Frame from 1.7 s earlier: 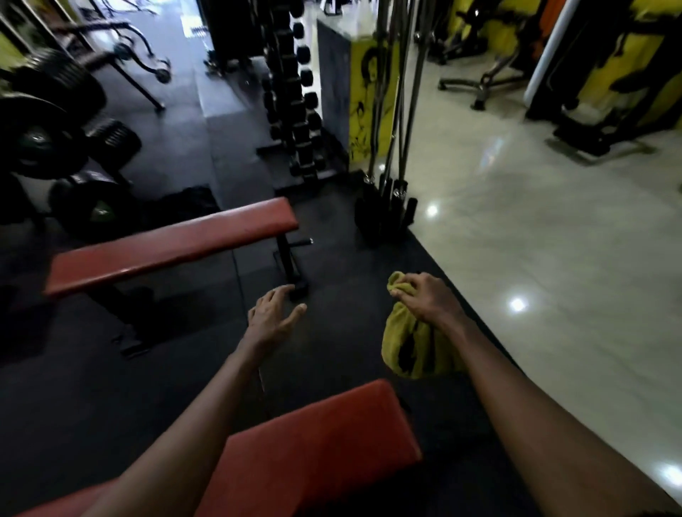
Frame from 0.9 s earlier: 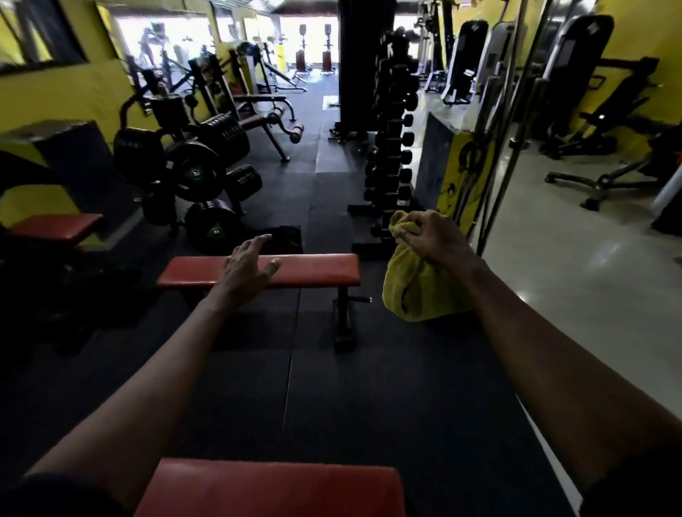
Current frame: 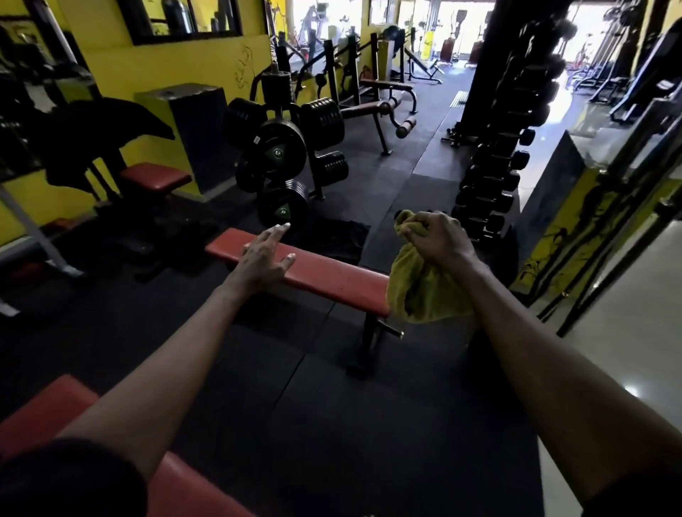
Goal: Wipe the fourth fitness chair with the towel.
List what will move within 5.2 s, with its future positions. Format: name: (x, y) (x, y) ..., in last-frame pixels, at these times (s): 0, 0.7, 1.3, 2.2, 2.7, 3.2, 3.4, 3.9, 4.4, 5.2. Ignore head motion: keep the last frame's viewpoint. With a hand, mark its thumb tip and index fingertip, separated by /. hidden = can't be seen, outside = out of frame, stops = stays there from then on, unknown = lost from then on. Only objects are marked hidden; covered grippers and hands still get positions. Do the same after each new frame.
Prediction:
yellow and black towel: (423, 277) (396, 224) (374, 274) (364, 280) (357, 276) (375, 283) (377, 284) (390, 291) (391, 298) (384, 311)
left hand: (295, 255)/(287, 222) (327, 225)/(321, 207) (337, 269)/(333, 260) (333, 269)/(334, 261) (334, 270)/(335, 262) (334, 270)/(335, 263) (334, 270)/(334, 263) (334, 270)/(335, 263) (335, 270)/(336, 263) (346, 276)/(352, 270)
right hand: (399, 227)/(403, 224) (384, 199)/(386, 201) (366, 257)/(368, 259) (360, 280)/(363, 272) (345, 267)/(355, 264) (365, 270)/(368, 274) (369, 271)/(371, 275) (386, 277)/(390, 279) (394, 285)/(402, 286) (393, 299)/(398, 307)

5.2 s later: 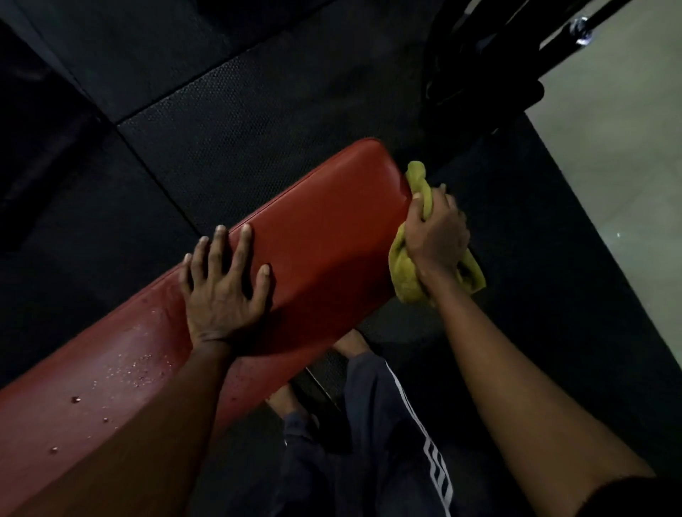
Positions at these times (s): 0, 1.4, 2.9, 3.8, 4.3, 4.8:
yellow and black towel: (428, 243) (330, 346) (213, 299) (228, 297) (248, 331) (211, 407)
left hand: (262, 269)/(240, 231) (248, 268)/(235, 233) (114, 373)/(81, 334) (115, 374)/(84, 331) (107, 372)/(83, 330) (107, 373)/(86, 331)
right hand: (421, 201)/(428, 199) (312, 339)/(327, 300) (135, 308)/(157, 277) (169, 278)/(198, 242) (230, 317)/(229, 278) (208, 387)/(221, 351)

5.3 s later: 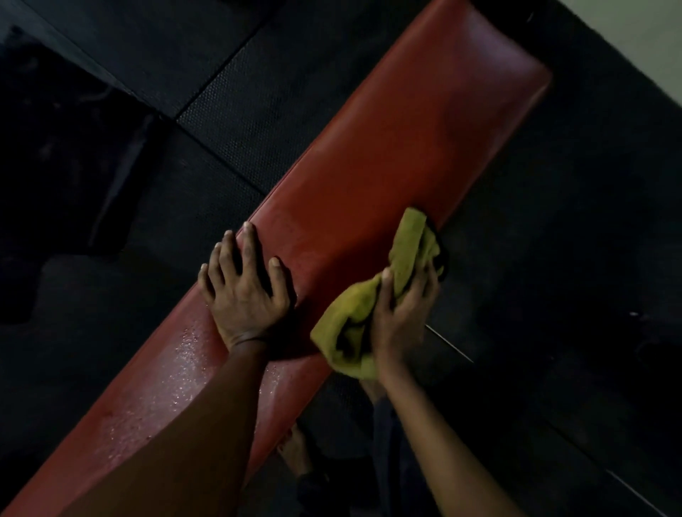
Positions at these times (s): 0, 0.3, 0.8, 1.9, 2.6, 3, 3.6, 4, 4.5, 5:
yellow and black towel: (378, 301) (410, 266) (368, 318) (269, 290) (286, 313) (282, 299) (252, 343) (253, 315) (251, 305) (298, 375)
left hand: (271, 260)/(243, 229) (271, 260)/(242, 229) (268, 262)/(240, 229) (182, 364)/(135, 340) (184, 365)/(141, 339) (184, 363)/(142, 335) (152, 414)/(113, 381) stops
right hand: (389, 270)/(417, 257) (421, 230)/(439, 220) (361, 306)/(375, 269) (215, 301)/(200, 269) (256, 313)/(236, 267) (229, 295)/(225, 255) (195, 364)/(169, 327) (168, 318)/(180, 291) (189, 311)/(181, 282) (261, 362)/(268, 322)

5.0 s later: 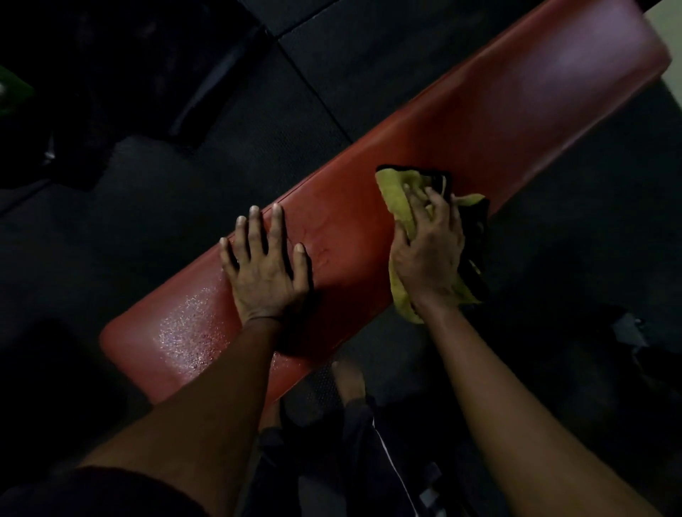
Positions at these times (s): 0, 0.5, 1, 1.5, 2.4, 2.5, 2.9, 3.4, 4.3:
yellow and black towel: (429, 241) (408, 278) (357, 315) (331, 275) (297, 250) (296, 246) (267, 274) (200, 311) (230, 395)
left hand: (294, 246)/(268, 209) (295, 244)/(270, 208) (261, 284)/(231, 244) (203, 326)/(165, 291) (170, 355)/(110, 315) (173, 355)/(102, 314) (115, 368)/(95, 333) (50, 372)/(74, 350) (107, 331)/(126, 311)
right hand: (399, 224)/(411, 192) (402, 267)/(424, 233) (339, 321)/(337, 275) (271, 258)/(289, 222) (246, 239)/(249, 202) (243, 224)/(257, 199) (210, 262)/(214, 235) (135, 325)/(124, 297) (207, 422)/(176, 411)

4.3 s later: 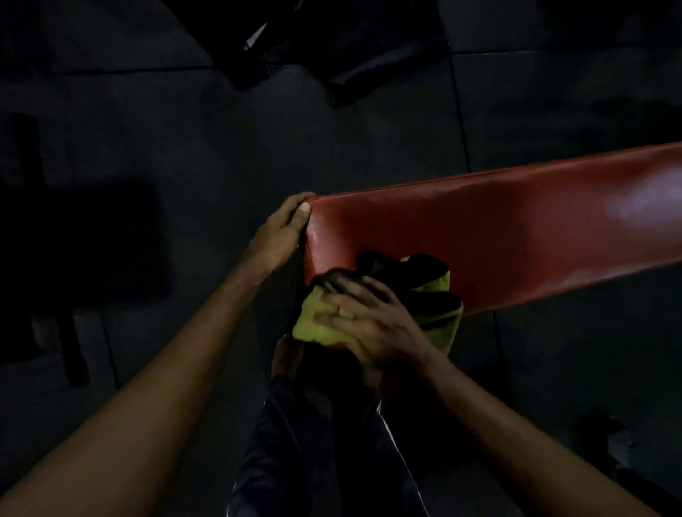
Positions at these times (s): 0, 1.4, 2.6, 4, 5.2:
yellow and black towel: (378, 307) (420, 287) (368, 337) (341, 261) (473, 215)
left hand: (305, 203)/(316, 196) (336, 211)/(325, 186) (354, 215)/(334, 183) (235, 173)/(278, 196) (359, 210)/(339, 187)
right hand: (347, 320)/(322, 299) (401, 265)/(424, 228) (402, 321)/(410, 331) (332, 208)/(328, 189) (462, 173)/(461, 169)

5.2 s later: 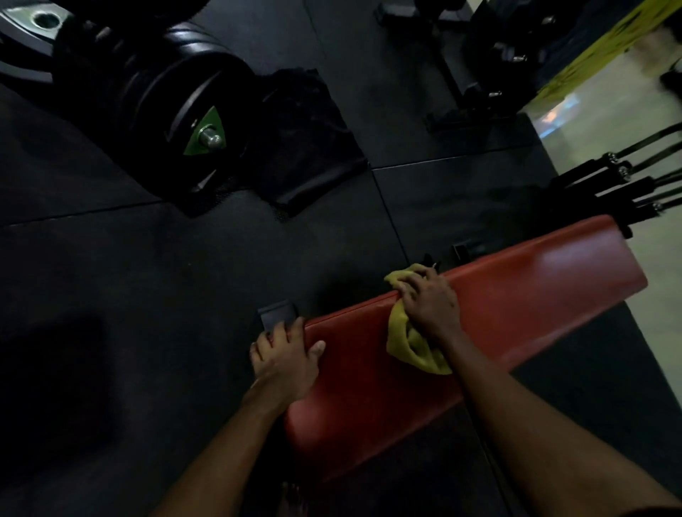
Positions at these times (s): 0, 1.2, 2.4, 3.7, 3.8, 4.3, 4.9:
yellow and black towel: (416, 322) (466, 293) (504, 286) (539, 277) (547, 280) (557, 274) (562, 256)
left hand: (318, 339)/(296, 316) (411, 332)/(362, 288) (468, 328)/(433, 267) (514, 265)/(477, 251) (517, 263)/(484, 250) stops
right hand: (399, 289)/(397, 283) (458, 262)/(457, 260) (501, 258)/(497, 248) (536, 256)/(531, 244) (543, 262)/(536, 247) (542, 259)/(535, 243) (553, 230)/(547, 226)

